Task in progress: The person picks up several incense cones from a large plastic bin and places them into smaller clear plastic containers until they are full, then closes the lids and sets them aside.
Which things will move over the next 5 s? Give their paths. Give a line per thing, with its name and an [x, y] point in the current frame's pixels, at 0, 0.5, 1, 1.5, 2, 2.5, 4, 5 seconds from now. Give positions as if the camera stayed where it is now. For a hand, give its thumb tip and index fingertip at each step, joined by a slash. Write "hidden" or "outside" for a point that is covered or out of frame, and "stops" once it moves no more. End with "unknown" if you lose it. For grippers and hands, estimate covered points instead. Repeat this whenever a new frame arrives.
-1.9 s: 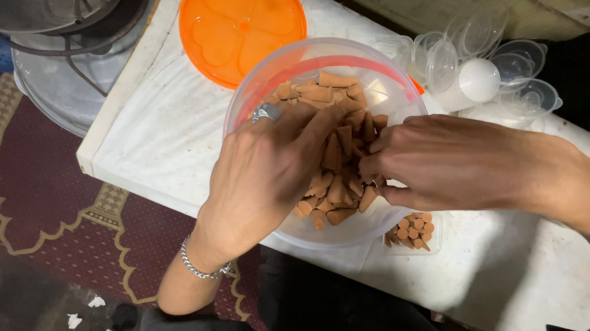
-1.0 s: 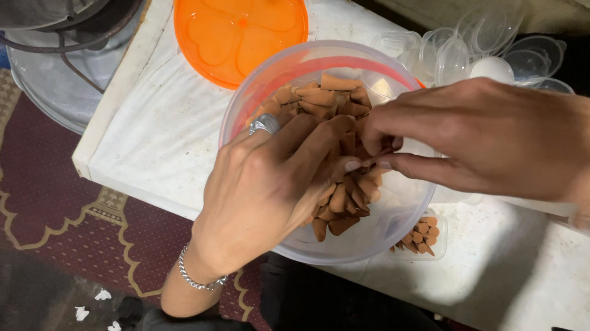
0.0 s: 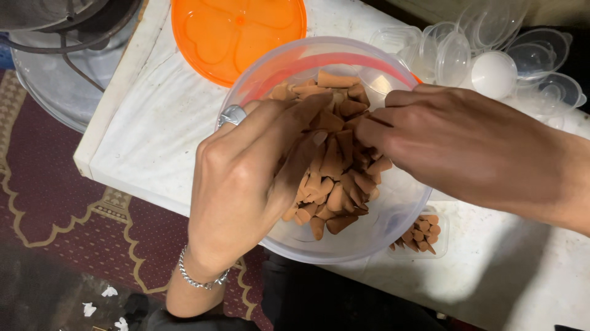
brown incense cone: [325, 122] [323, 129] [322, 133] hidden hidden hidden [404, 263] [405, 242]
brown incense cone: hidden hidden hidden hidden [397, 151] [450, 171] [417, 229] [409, 226]
left hand: [303, 134]/[320, 105] [321, 139]/[317, 122] [318, 142]/[321, 127] [317, 147]/[323, 123] [349, 189]/[325, 178] [343, 216]/[344, 194] [401, 266]/[395, 258] [400, 250]/[401, 231]
right hand: [409, 143]/[391, 153] [404, 133]/[402, 158] [412, 137]/[398, 158] [396, 171]/[382, 160] [412, 169]/[392, 144] [463, 179]/[459, 174] [420, 237]/[422, 233] [431, 241]/[427, 234]

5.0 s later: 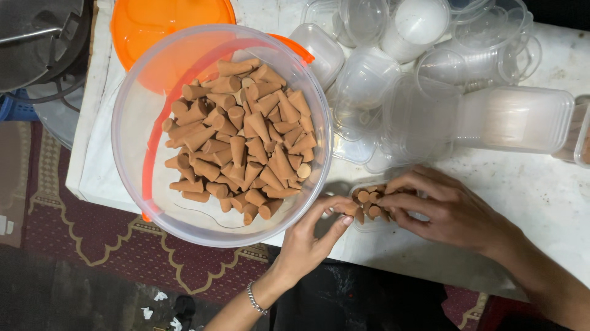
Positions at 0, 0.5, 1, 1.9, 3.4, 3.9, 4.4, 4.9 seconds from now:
brown incense cone: [356, 212] [365, 220] [365, 219] [364, 217] [369, 210] [370, 209] [371, 208] [362, 212]
left hand: [350, 221]/[351, 202] [363, 224]/[361, 217] [364, 224]/[360, 217] [364, 224]/[356, 223] [369, 222]/[364, 216] [379, 222]/[371, 211] [363, 222]/[362, 207] [366, 279]/[356, 274]
right hand: [391, 208]/[381, 201] [381, 215]/[379, 208] [377, 211]/[365, 208] [372, 206]/[371, 204] [380, 210]/[380, 202] [379, 209]/[383, 203] [382, 208]/[380, 202] [400, 206]/[388, 192]

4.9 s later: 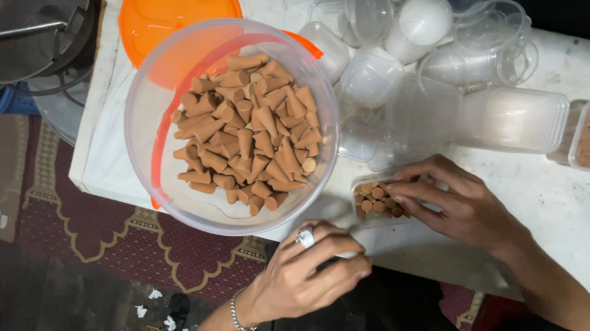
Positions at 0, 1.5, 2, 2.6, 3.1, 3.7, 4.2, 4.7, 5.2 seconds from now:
brown incense cone: hidden hidden hidden hidden hidden hidden hidden [173, 131] [163, 111]
left hand: [371, 269]/[362, 264] [152, 127]/[167, 62] [154, 112]/[166, 70] [147, 105]/[174, 85] [124, 105]/[157, 82] [106, 92]/[128, 77] [109, 115]/[94, 94] [164, 138]/[126, 109] [166, 116]/[146, 97]
right hand: [403, 201]/[392, 187] [249, 152]/[228, 154] [223, 135]/[226, 125] [245, 121]/[231, 105] [246, 120]/[223, 109] [223, 130]/[206, 121] [199, 165]/[203, 154] [182, 130]/[181, 122] [211, 95]/[215, 85]

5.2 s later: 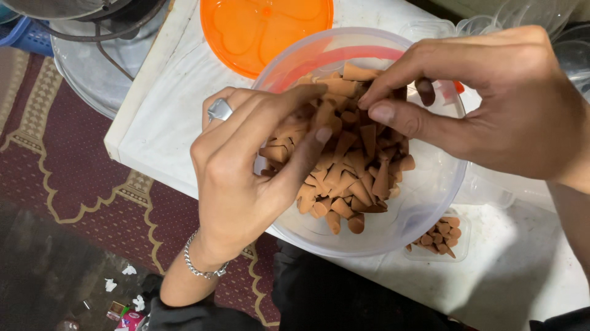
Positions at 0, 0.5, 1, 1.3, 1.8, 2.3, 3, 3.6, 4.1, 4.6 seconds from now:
brown incense cone: [324, 116] [319, 106] [319, 107] [320, 109] [316, 111] [318, 117] [314, 110] [313, 110] [316, 109] [312, 103]
brown incense cone: hidden hidden hidden hidden hidden hidden hidden hidden [407, 79] [406, 119]
left hand: [322, 121]/[314, 97] [313, 118]/[316, 93] [318, 117]/[315, 85] [316, 122]/[318, 98] [316, 122]/[320, 96] [320, 128]/[320, 96] [310, 125]/[315, 95] [309, 124]/[311, 93] [310, 119]/[314, 92] [306, 112]/[313, 87]
right hand: [368, 108]/[377, 99] [377, 159]/[378, 148] [457, 88]/[421, 104] [411, 113]/[398, 122] [394, 111]/[384, 110] [403, 126]/[392, 122] [400, 86]/[403, 94] [391, 92]/[401, 100] [413, 94]/[408, 62] [424, 128]/[392, 100]

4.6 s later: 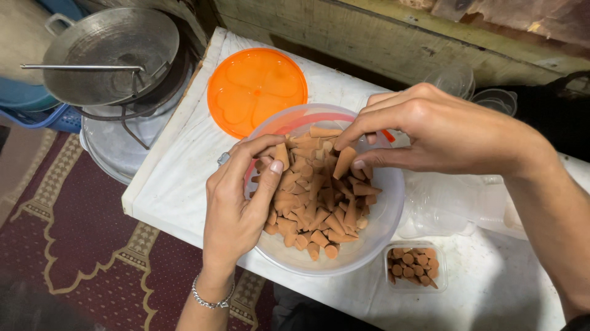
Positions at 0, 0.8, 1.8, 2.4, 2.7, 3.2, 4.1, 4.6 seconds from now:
brown incense cone: [281, 155] [277, 155] [268, 150] [267, 151] [268, 150] [269, 151] [275, 154] [276, 155]
left hand: [277, 161]/[282, 145] [273, 162]/[275, 144] [266, 159]/[267, 139] [265, 160]/[267, 141] [266, 159]/[267, 140] [267, 160]/[268, 139] [277, 160]/[268, 139] [278, 160]/[273, 148]
right hand: [356, 167]/[333, 150] [328, 152]/[286, 146] [326, 132]/[326, 142] [309, 133]/[300, 153] [304, 134]/[307, 149] [306, 135]/[312, 156] [333, 179]/[321, 170] [344, 172]/[327, 166]

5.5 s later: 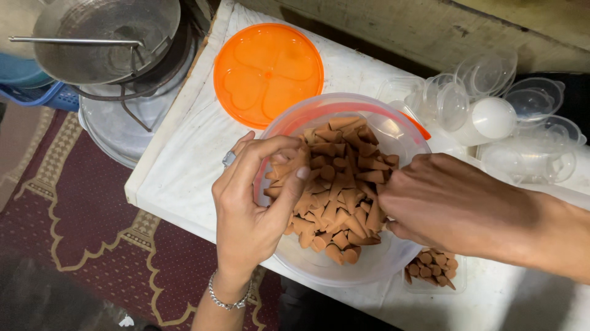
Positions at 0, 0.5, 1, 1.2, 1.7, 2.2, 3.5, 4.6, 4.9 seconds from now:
brown incense cone: hidden hidden hidden hidden hidden hidden hidden [365, 142] [347, 153]
right hand: [396, 225]/[422, 218] [371, 214]/[395, 211] [376, 208]/[383, 208] [384, 215]/[397, 206] [371, 218]/[385, 212] [376, 210]/[349, 195] [402, 200]/[400, 230] [387, 158]/[381, 134] [383, 137]/[379, 125]

